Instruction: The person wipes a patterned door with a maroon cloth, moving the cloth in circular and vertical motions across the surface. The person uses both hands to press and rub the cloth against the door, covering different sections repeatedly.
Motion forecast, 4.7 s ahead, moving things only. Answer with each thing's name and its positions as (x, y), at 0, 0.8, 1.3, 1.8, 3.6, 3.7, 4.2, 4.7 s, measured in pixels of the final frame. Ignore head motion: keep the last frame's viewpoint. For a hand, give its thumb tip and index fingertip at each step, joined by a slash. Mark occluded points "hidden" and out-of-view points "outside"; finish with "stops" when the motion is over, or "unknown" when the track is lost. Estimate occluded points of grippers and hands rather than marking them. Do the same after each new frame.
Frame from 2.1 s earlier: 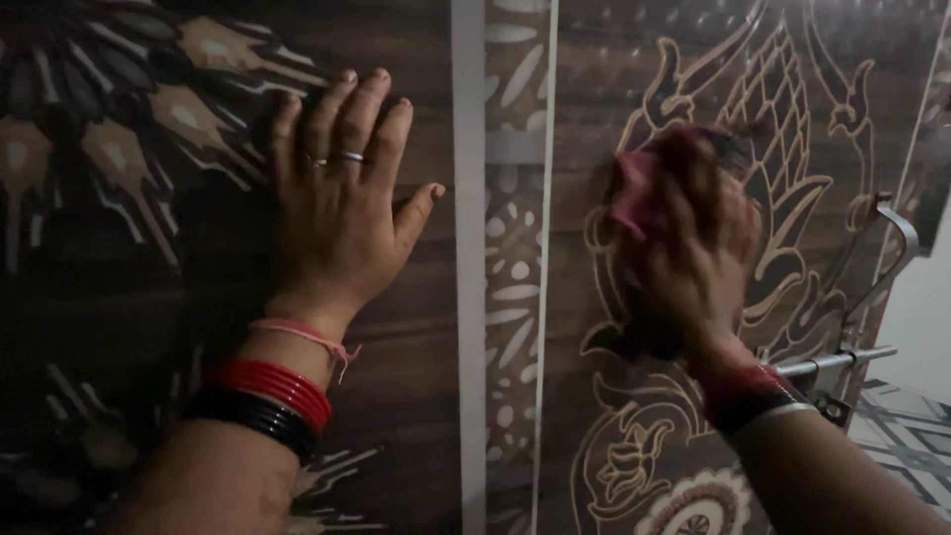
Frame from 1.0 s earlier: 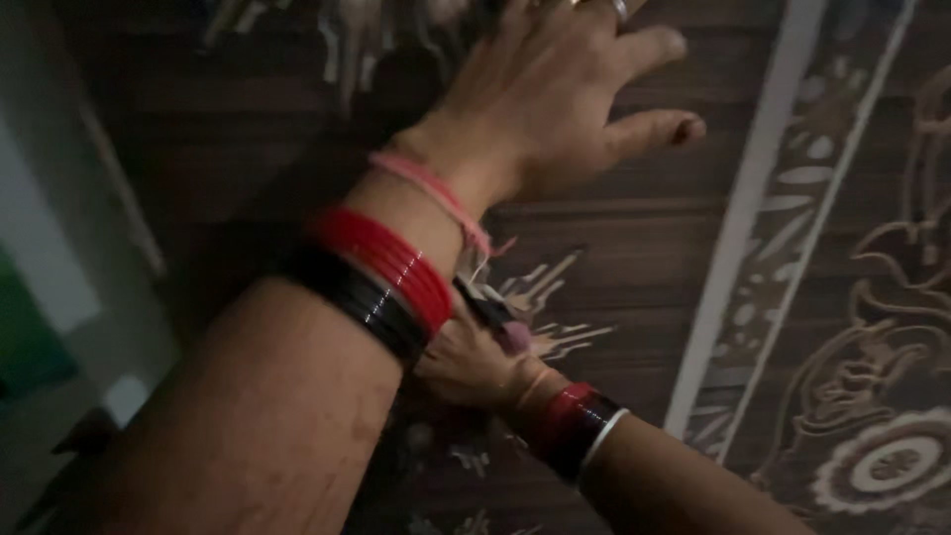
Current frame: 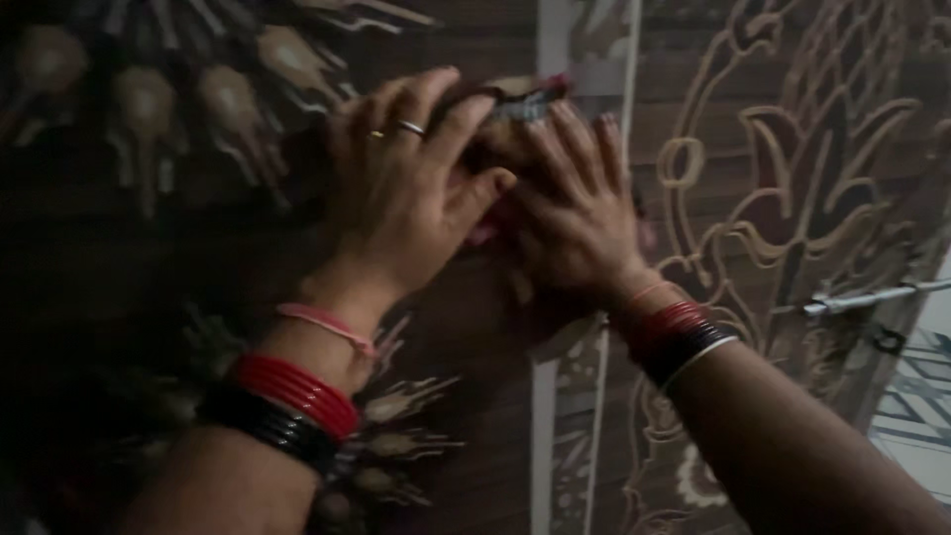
maroon cloth: (542, 186) (630, 245) (624, 258) (800, 250) (731, 118) (747, 123) (665, 43) outside
left hand: (508, 167)/(479, 101) (607, 204)/(553, 117) (630, 218)/(603, 169) (755, 268)/(723, 200) (603, 72)/outside (603, 72)/outside (632, 84)/outside (628, 73)/outside
right hand: (508, 214)/(500, 157) (579, 280)/(620, 230) (585, 309)/(597, 277) (757, 279)/(799, 232) (706, 126)/(749, 55) (724, 110)/(768, 39) (618, 37)/outside outside

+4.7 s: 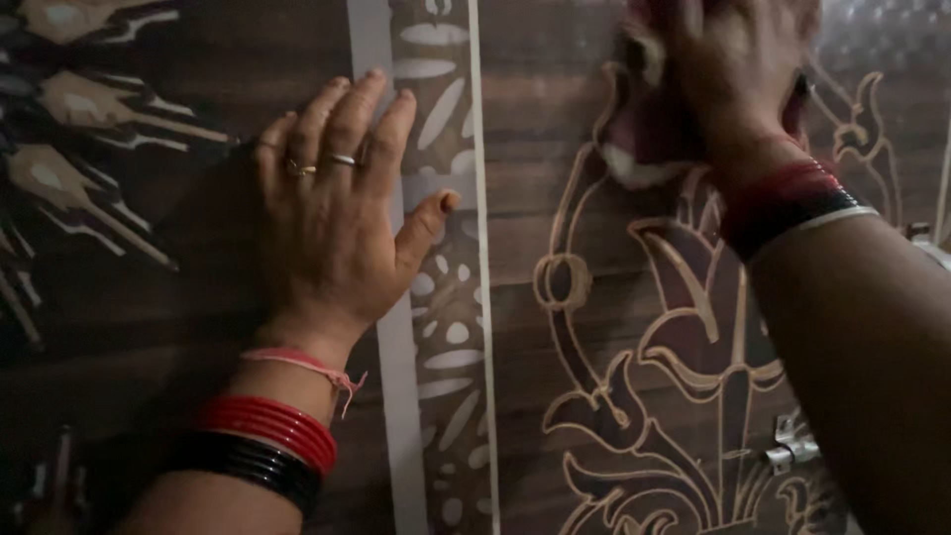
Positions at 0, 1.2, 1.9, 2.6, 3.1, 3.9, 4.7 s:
maroon cloth: (691, 74) outside outside outside outside (780, 163) (921, 276)
left hand: (459, 190)/(404, 96) outside outside outside (126, 14)/outside (724, 259)/(715, 178) (779, 238)/(731, 146)
right hand: (682, 4)/outside outside outside outside outside (743, 187)/(782, 128) (918, 261)/outside

